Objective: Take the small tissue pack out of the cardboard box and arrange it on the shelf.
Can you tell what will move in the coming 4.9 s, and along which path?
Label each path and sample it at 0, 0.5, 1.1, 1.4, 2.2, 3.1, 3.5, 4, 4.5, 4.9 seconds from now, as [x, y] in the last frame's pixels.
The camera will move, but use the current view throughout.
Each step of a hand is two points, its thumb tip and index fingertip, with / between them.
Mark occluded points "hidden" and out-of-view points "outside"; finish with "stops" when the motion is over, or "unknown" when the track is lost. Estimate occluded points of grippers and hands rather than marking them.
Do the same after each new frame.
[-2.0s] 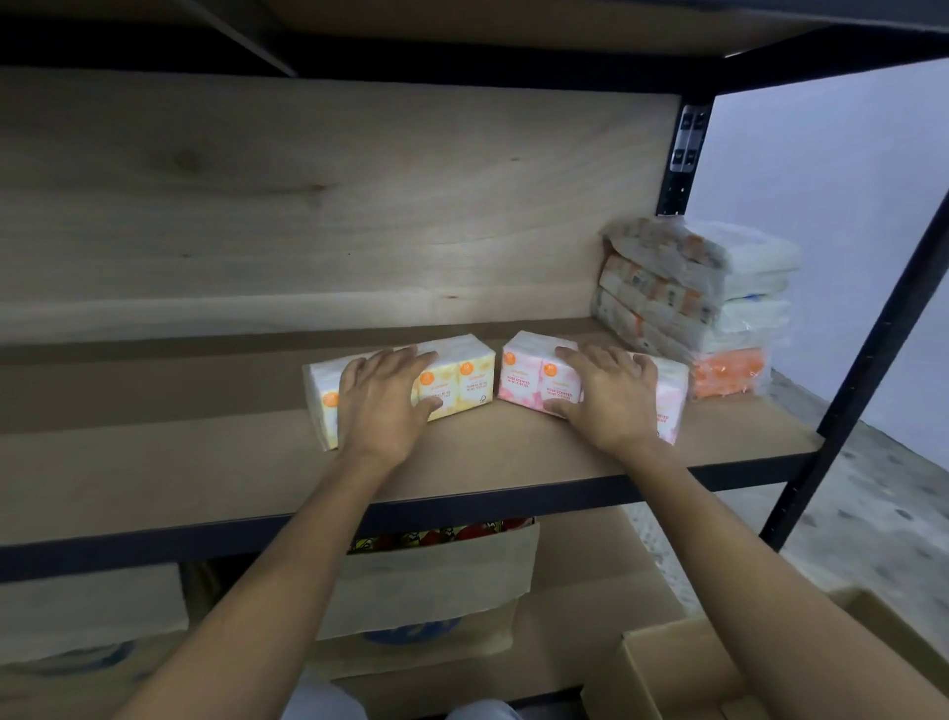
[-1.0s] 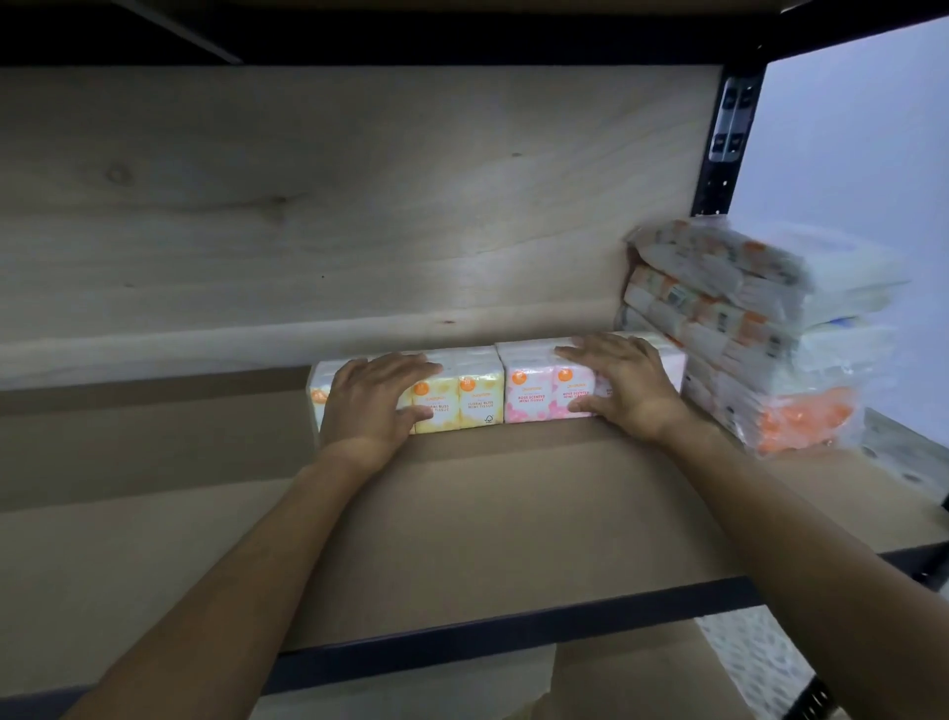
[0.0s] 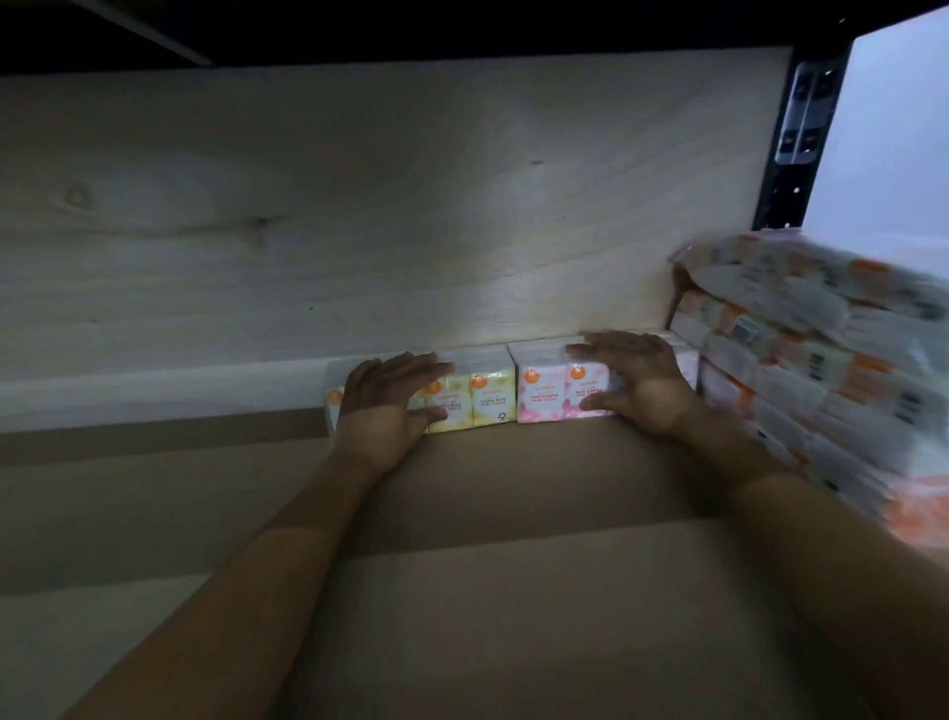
left hand: [442, 407]/[443, 358] [441, 401]/[442, 356] [440, 404]/[439, 350] [450, 435]/[448, 382] outside outside outside outside outside outside
right hand: [582, 405]/[574, 346] [580, 403]/[574, 343] [583, 399]/[580, 338] [591, 431]/[585, 385] outside outside outside outside outside outside

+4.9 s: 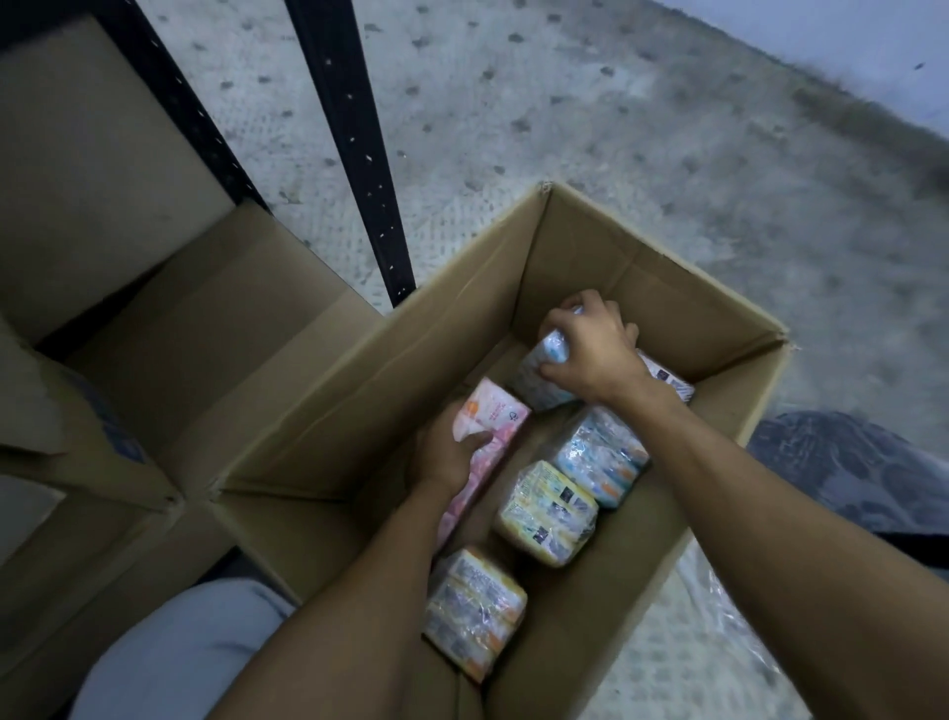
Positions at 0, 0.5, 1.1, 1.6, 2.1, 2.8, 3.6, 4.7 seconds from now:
pink tissue pack: [469, 453] [434, 468] hidden hidden hidden hidden hidden hidden
blue tissue pack: [558, 364] [612, 392] hidden hidden hidden hidden hidden hidden
left hand: [492, 436]/[474, 409] [487, 422]/[461, 359] unknown
right hand: [541, 363]/[544, 333] [572, 367]/[588, 324] unknown

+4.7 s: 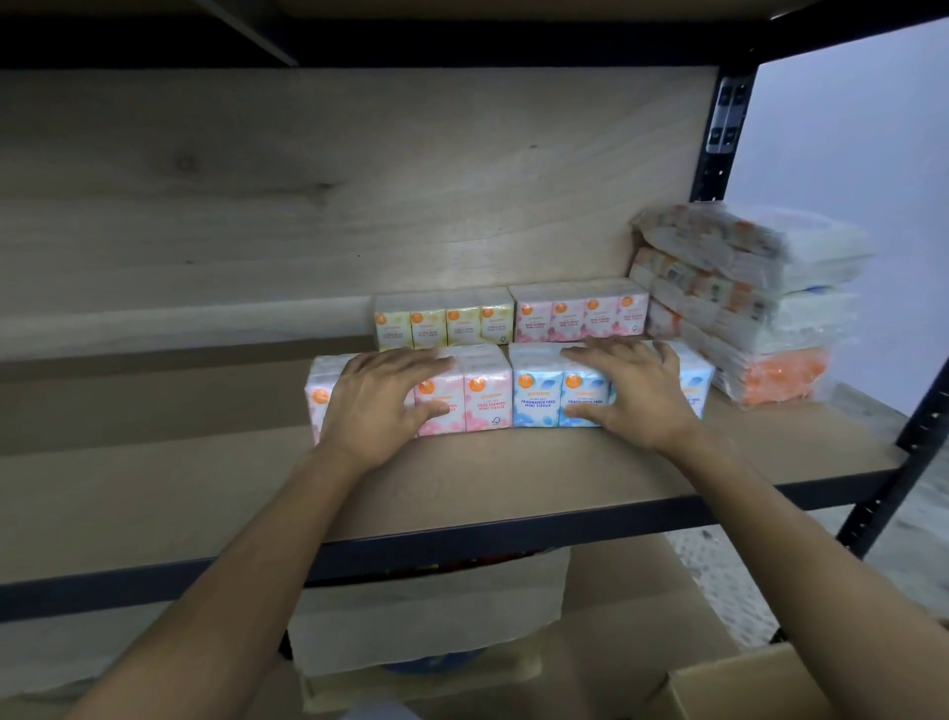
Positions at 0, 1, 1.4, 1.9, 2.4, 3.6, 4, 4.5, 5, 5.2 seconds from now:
pink tissue pack: [411, 393] [433, 362] [434, 357] [435, 358] [438, 358] [435, 332] stops
blue tissue pack: [609, 384] [605, 340] stops
left hand: [444, 402]/[444, 357] [476, 358]/[476, 321] [476, 353]/[478, 316] [477, 352]/[477, 315] [473, 354]/[478, 310] [780, 610]/[771, 546] outside outside outside outside
right hand: [567, 405]/[570, 345] [576, 359]/[573, 311] [572, 353]/[569, 306] [571, 352]/[568, 305] [578, 347]/[575, 301] [805, 631]/[784, 592] outside outside outside outside

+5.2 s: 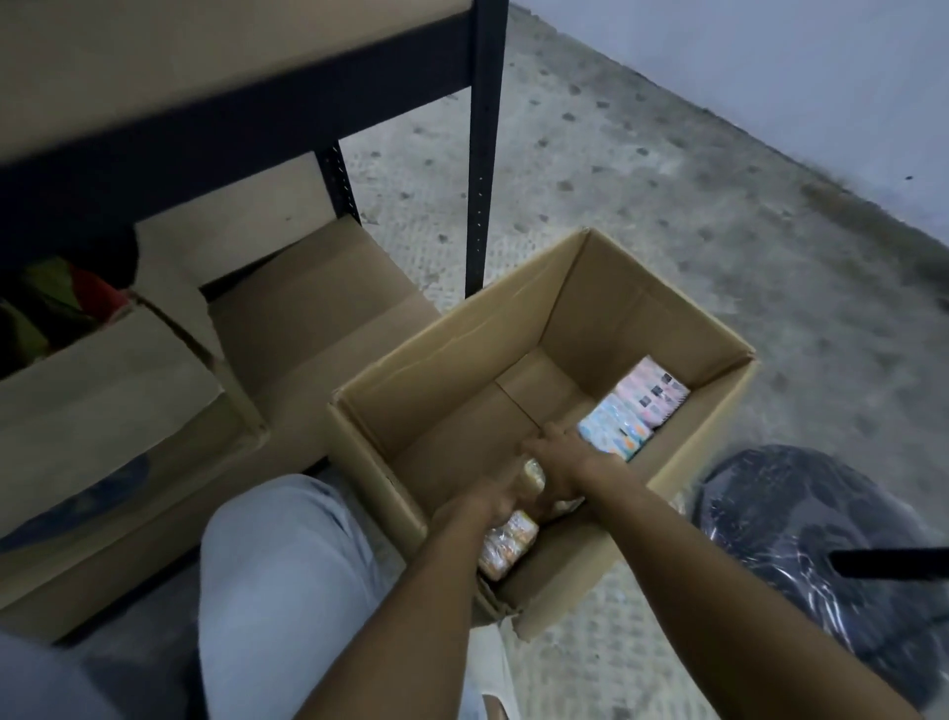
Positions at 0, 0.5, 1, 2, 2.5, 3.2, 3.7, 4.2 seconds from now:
yellow-orange tissue pack: [504, 542] [498, 536] [478, 507] [146, 591] hidden hidden hidden hidden
yellow tissue pack: [546, 487] [549, 486] [553, 478] [666, 350] hidden hidden outside outside
left hand: [527, 492]/[505, 483] [522, 487]/[503, 488] [503, 462]/[495, 451] [268, 225]/[309, 208] unknown
right hand: [538, 508]/[519, 446] [541, 508]/[518, 458] [540, 494]/[530, 437] [619, 303]/[655, 105] unknown

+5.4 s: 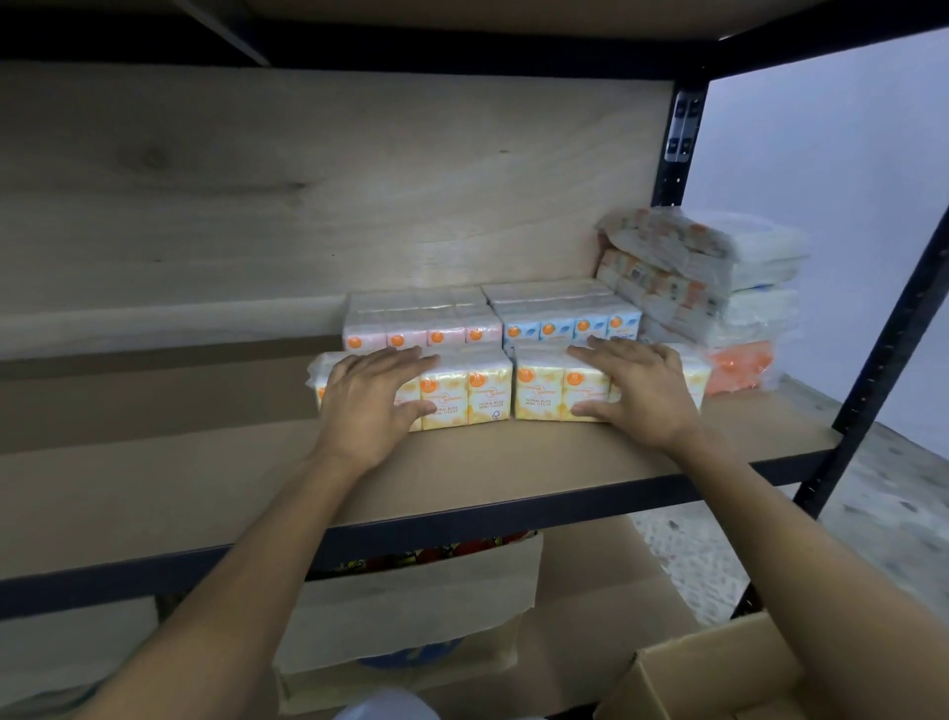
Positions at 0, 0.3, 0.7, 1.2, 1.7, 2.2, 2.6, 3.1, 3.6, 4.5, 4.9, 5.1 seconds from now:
yellow-orange tissue pack: [414, 389] [417, 384] [418, 377] [417, 376] [417, 376] [421, 374] [421, 354] stops
yellow tissue pack: [609, 382] [598, 374] [595, 364] [590, 361] [589, 361] [589, 359] [580, 346] stops
left hand: [431, 401]/[431, 355] [440, 393]/[439, 353] [446, 383]/[444, 343] [444, 380]/[442, 343] [446, 381]/[444, 342] [448, 379]/[448, 331] [504, 418]/[503, 373] [673, 579]/[669, 525] outside/[790, 691] outside outside outside
right hand: [573, 404]/[573, 343] [571, 394]/[566, 337] [570, 384]/[564, 329] [567, 381]/[561, 326] [568, 380]/[561, 324] [572, 368]/[563, 320] [581, 407]/[573, 369] [696, 579]/[688, 529] outside/[818, 709] outside outside outside

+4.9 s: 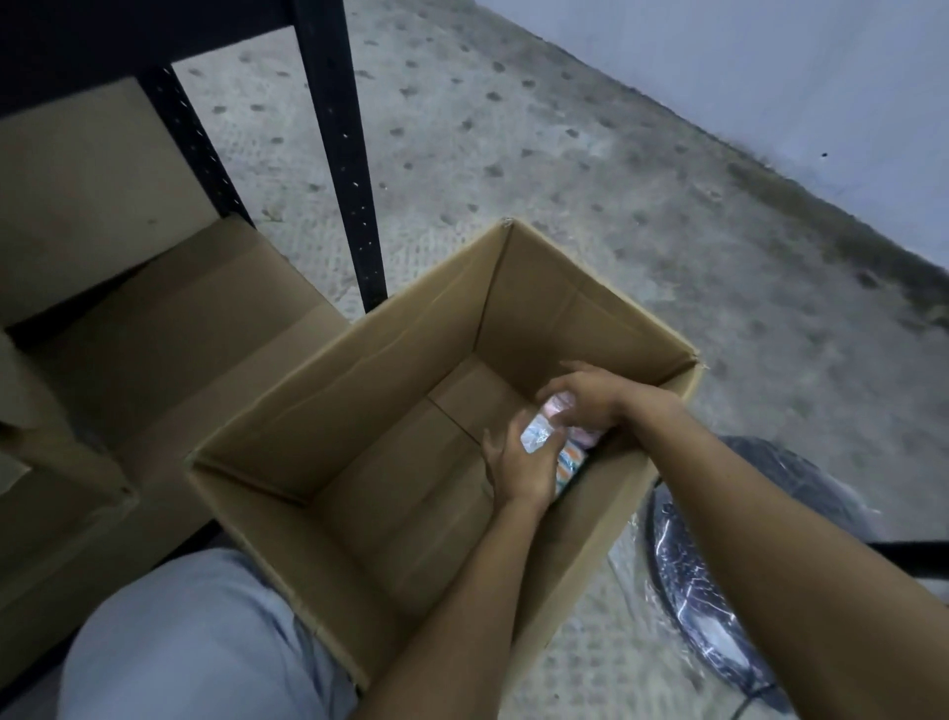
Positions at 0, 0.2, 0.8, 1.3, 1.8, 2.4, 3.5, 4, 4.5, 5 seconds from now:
blue tissue pack: [552, 450] [548, 451] [505, 477] [458, 479] [366, 514] hidden hidden hidden hidden hidden
pink tissue pack: [574, 417] [572, 418] [559, 433] [544, 457] [554, 515] hidden hidden hidden hidden hidden
left hand: [562, 429]/[529, 409] [561, 422]/[536, 421] [520, 447]/[500, 445] [476, 453]/[460, 445] [417, 442]/[403, 412] unknown
right hand: [554, 418]/[536, 391] [550, 419]/[533, 395] [553, 445]/[536, 404] [539, 464]/[524, 422] [538, 495]/[518, 420] unknown

